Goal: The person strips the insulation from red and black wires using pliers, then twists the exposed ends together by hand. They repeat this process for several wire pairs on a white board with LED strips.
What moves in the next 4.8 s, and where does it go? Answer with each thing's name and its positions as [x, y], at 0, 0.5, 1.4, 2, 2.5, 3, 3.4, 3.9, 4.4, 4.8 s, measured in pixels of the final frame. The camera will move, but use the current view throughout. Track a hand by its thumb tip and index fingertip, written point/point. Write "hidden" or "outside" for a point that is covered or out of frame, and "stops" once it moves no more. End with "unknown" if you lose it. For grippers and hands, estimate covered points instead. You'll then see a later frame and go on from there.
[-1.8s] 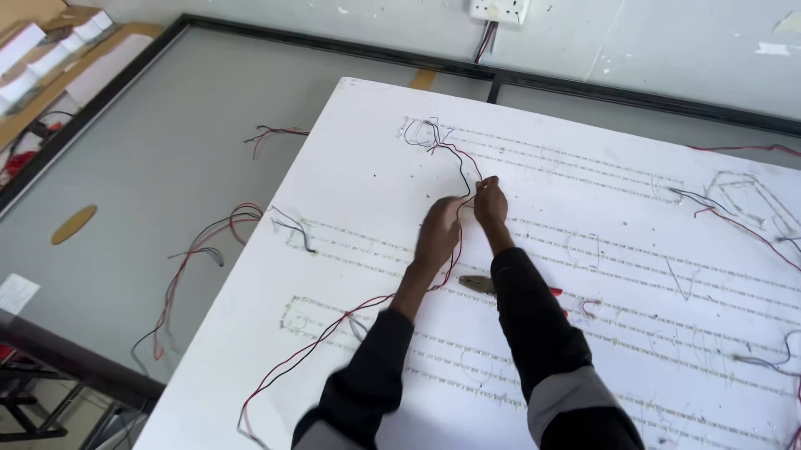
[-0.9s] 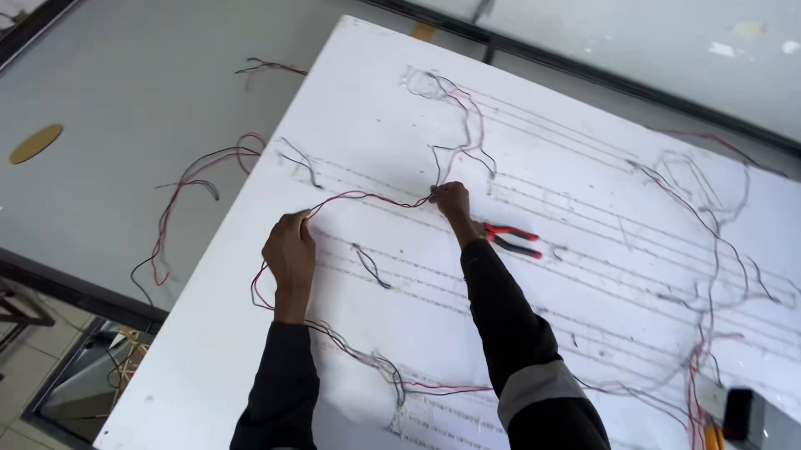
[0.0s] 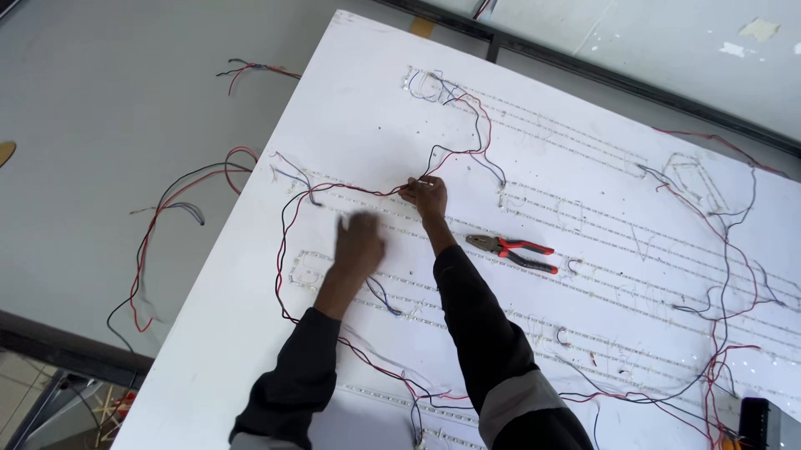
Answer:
long twisted red and black wire pair: [319, 186] [329, 193] [337, 201] [329, 199] [310, 211] [323, 224] [325, 219] [329, 222] [323, 226] [311, 215]
left hand: [389, 240]/[380, 218] [389, 245]/[385, 228] [379, 188]/[381, 188] [358, 186]/[355, 192] [328, 197]/[329, 199] [351, 222]/[363, 226] [350, 208]/[351, 223] [362, 228]/[347, 218] [337, 221]/[347, 222] [323, 209]/[323, 207]
right hand: [404, 170]/[418, 172] [411, 167]/[424, 167] [392, 178]/[398, 165] [371, 197]/[394, 169] [361, 181]/[392, 167] [360, 181]/[389, 167] [363, 181]/[389, 165] stops

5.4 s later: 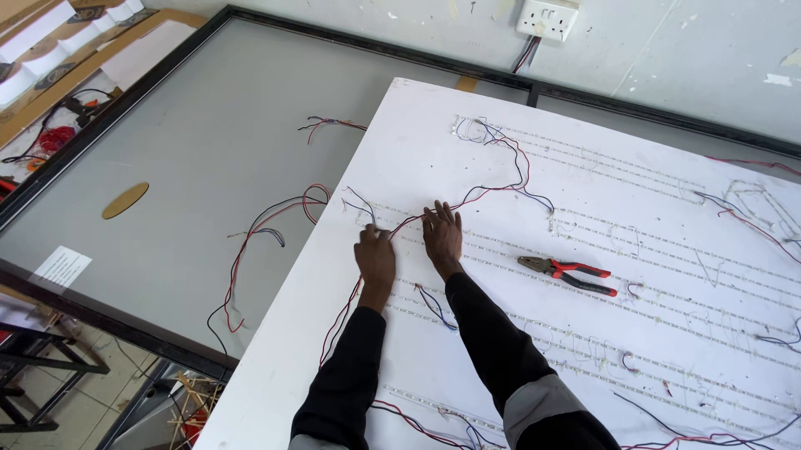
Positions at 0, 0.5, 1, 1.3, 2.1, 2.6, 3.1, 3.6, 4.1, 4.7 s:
long twisted red and black wire pair: [379, 241] [386, 230] [391, 245] [388, 243] [388, 244] [393, 240] [407, 233] [412, 225] [406, 227] [405, 240]
red and black handled pliers: [563, 271] [563, 271] [563, 271] [563, 271] [563, 271] [568, 274] [547, 272] [484, 259] [486, 274] [490, 275]
short dark LED strip lead wires: [363, 205] [363, 205] [363, 205] [363, 205] [363, 205] [363, 205] [363, 205] [363, 205] [363, 205] [387, 200]
left hand: [389, 237]/[391, 234] [401, 235]/[401, 220] [402, 238]/[403, 235] [401, 238]/[399, 237] [404, 233]/[405, 229] [404, 240]/[412, 233] [413, 235]/[412, 229] [424, 226]/[432, 209] [423, 201]/[417, 200] [402, 211]/[395, 205]
right hand: [419, 213]/[420, 204] [423, 214]/[418, 200] [418, 210]/[421, 197] [415, 210]/[424, 198] [412, 222]/[427, 195] [549, 285]/[570, 271] [550, 278]/[560, 290] [481, 281]/[494, 279] [473, 282]/[476, 286] [474, 286]/[473, 284]

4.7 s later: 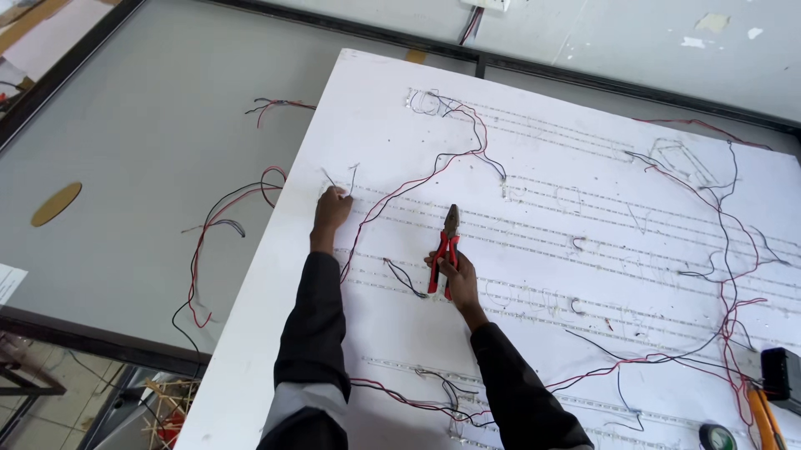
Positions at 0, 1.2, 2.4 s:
long twisted red and black wire pair: [364, 221] [348, 232] [347, 217]
left hand: [358, 193]/[351, 188] [346, 222]/[357, 218] [355, 205]/[338, 197]

